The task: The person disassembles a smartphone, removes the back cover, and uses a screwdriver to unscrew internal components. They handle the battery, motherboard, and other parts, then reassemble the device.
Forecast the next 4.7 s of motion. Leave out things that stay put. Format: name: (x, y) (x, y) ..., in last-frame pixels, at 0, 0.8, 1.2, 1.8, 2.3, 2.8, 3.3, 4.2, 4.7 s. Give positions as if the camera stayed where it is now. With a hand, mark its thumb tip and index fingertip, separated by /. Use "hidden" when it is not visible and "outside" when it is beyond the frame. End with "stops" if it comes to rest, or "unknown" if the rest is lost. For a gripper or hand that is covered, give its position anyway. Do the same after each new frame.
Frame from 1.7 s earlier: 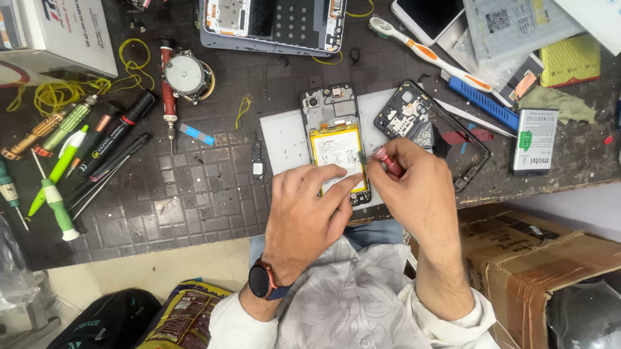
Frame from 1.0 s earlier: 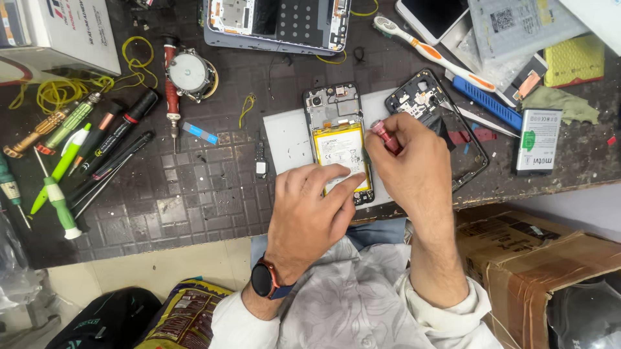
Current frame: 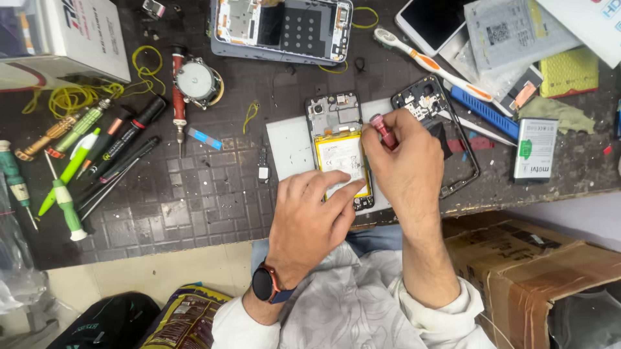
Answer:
pink screwdriver: (384, 132) (377, 90) (334, 7) outside outside (428, 5) (462, 12) (478, 8) (477, 23)
phone housing stacked on blue-grey back cover: (281, 29) (281, 29) (277, 23) (274, 24) (299, 11) (362, 25) (398, 25) (414, 23) (410, 27)
left hand: (348, 204)/(359, 184) (348, 203)/(358, 183) (347, 203)/(355, 183) (346, 202)/(354, 184) (345, 203)/(351, 185) (346, 204)/(354, 184) (346, 204)/(353, 185) (256, 89)/(246, 72) outside
right hand: (368, 126)/(379, 131) (360, 90)/(370, 72) (326, 80)/outside (323, 69)/outside (343, 61)/outside (399, 74)/(431, 23) (423, 73)/(465, 42) (432, 69)/(482, 40) (430, 83)/(474, 54)

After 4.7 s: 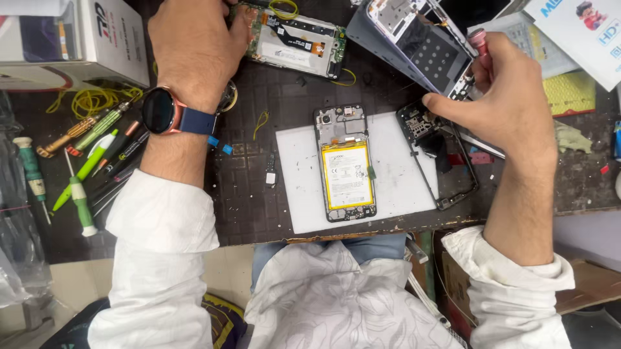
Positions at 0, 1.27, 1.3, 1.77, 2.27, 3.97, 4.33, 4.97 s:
pink screwdriver: (480, 45) (473, 51) (473, 52) (469, 51) (465, 52) (462, 54) stops
phone housing stacked on blue-grey back cover: (415, 47) (409, 54) (409, 55) (405, 55) (403, 57) stops
left hand: (240, 16)/(227, 9) (245, 20)/(238, 19) (244, 20)/(238, 20) (237, 11)/(234, 20) (237, 18)/(236, 18) (223, 14)/(218, 27) unknown
right hand: (434, 100)/(476, 73) (427, 105)/(469, 81) (427, 105)/(470, 82) (425, 106)/(467, 77) (422, 106)/(464, 81) (421, 110)/(463, 81) (422, 110)/(462, 78) (422, 111)/(458, 77)

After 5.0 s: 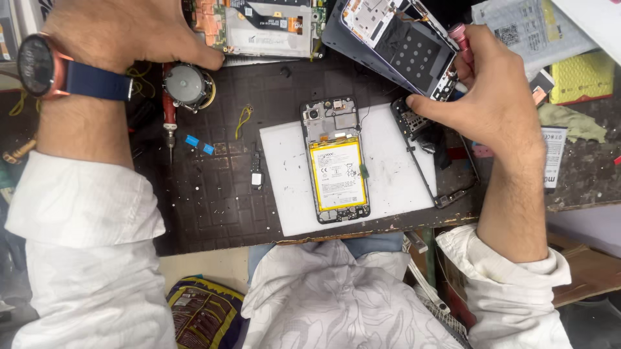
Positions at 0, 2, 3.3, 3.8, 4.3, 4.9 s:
pink screwdriver: (461, 40) hidden (310, 6) (343, 164) (392, 192) (486, 156)
phone housing stacked on blue-grey back cover: (396, 47) (242, 13) (263, 21) (252, 32) stops
opened phone with copper-covered motherboard: (262, 26) (18, 70) (168, 115) (303, 220) (316, 225) (281, 212)
left hand: (211, 64)/(177, 24) (64, 160)/outside (148, 197)/(73, 106) (245, 276)/(249, 182) (252, 285)/(275, 140) (189, 206)/(298, 155)
right hand: (417, 101)/(457, 62) (291, 48)/outside (308, 25)/(319, 16) (346, 210)/(336, 202) (388, 216)/(367, 203) (493, 167)/(490, 152)

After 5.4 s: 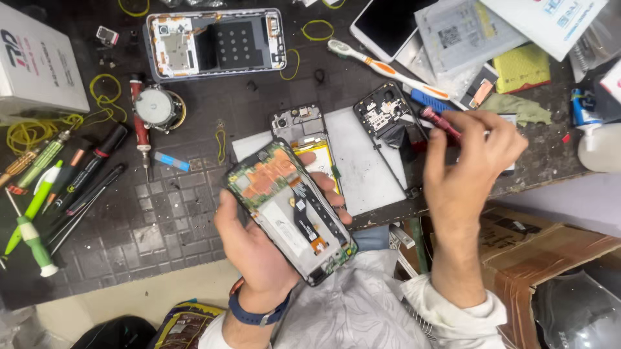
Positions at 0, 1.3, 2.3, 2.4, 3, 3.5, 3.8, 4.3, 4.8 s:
opened phone with copper-covered motherboard: (291, 211) (317, 231) (316, 227) (315, 226) (306, 226) (284, 221) (266, 215) (246, 211) (223, 215)
thin black antenna cable: hidden (349, 214) (344, 202) (343, 202) (337, 196) (360, 209) (415, 250) (478, 258) (453, 187)
left hand: (222, 187)/(308, 155) (269, 202)/(344, 191) (279, 220)/(342, 195) (278, 216)/(342, 195) (269, 216)/(339, 191) (220, 195)/(308, 162) (196, 186)/(285, 150) (171, 185)/(260, 148) (137, 200)/(234, 148)
right hand: (440, 135)/(447, 121) (349, 171)/(353, 167) (344, 172)/(346, 170) (343, 171)/(346, 170) (340, 173)/(344, 170) (414, 195)/(404, 203) (468, 240)/(446, 233) (576, 297)/(524, 260) (508, 193)/(483, 185)

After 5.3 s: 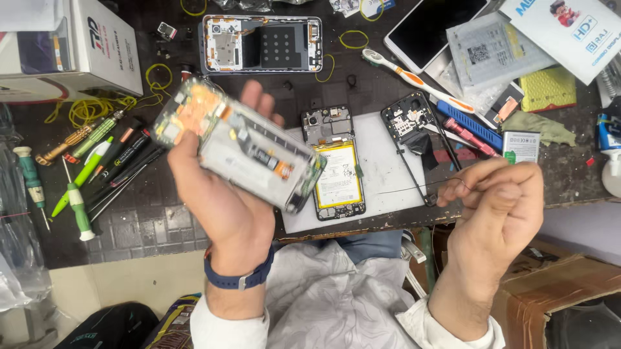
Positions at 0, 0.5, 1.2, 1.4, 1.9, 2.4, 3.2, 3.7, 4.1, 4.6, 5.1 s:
opened phone with copper-covered motherboard: (240, 145) (286, 63) (264, 32) (257, 29) (253, 38) stops
thin black antenna cable: (466, 188) (463, 201) (455, 205) (454, 206) hidden hidden hidden hidden hidden (435, 241) (423, 235)
left hand: (185, 135)/(223, 89) (235, 61)/(257, 43) (234, 34)/(248, 38) (250, 47)/(246, 51) (246, 62)/(219, 47) (358, 215)/(364, 207) (343, 158)/(308, 129) (362, 150)/(299, 101) (372, 168)/(338, 130) (391, 277)/(389, 244) (377, 257)/(376, 250)
right hand: (512, 187)/(484, 192) (510, 204)/(483, 204) (498, 209)/(471, 208) (495, 211)/(469, 205) (501, 218)/(475, 215) (444, 210)/(437, 208) (379, 214)/(372, 201) (377, 225)/(368, 202) (429, 217)/(424, 212) (502, 174)/(498, 178) (488, 174)/(473, 172)

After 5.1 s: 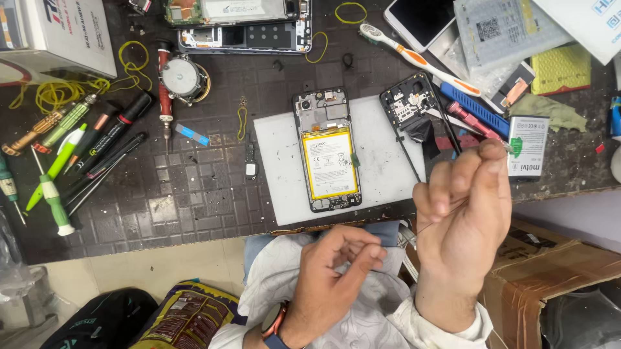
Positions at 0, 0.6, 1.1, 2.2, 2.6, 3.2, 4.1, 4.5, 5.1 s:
thin black antenna cable: (425, 228) (395, 234) hidden (368, 253) (356, 229) (348, 217) (344, 197) stops
left hand: (375, 250)/(374, 242) (357, 240)/(356, 230) (314, 228)/(327, 222) (361, 247)/(363, 257) (350, 238)/(343, 233) (338, 227)/(330, 221) (329, 213)/(330, 199) (328, 219)/(336, 201) (331, 212)/(336, 194)
right hand: (499, 163)/(482, 161) (465, 172)/(456, 160) (463, 220)/(463, 203) (369, 240)/(377, 243) (364, 234)/(367, 223) (357, 216)/(364, 209) (352, 198)/(352, 192) stops

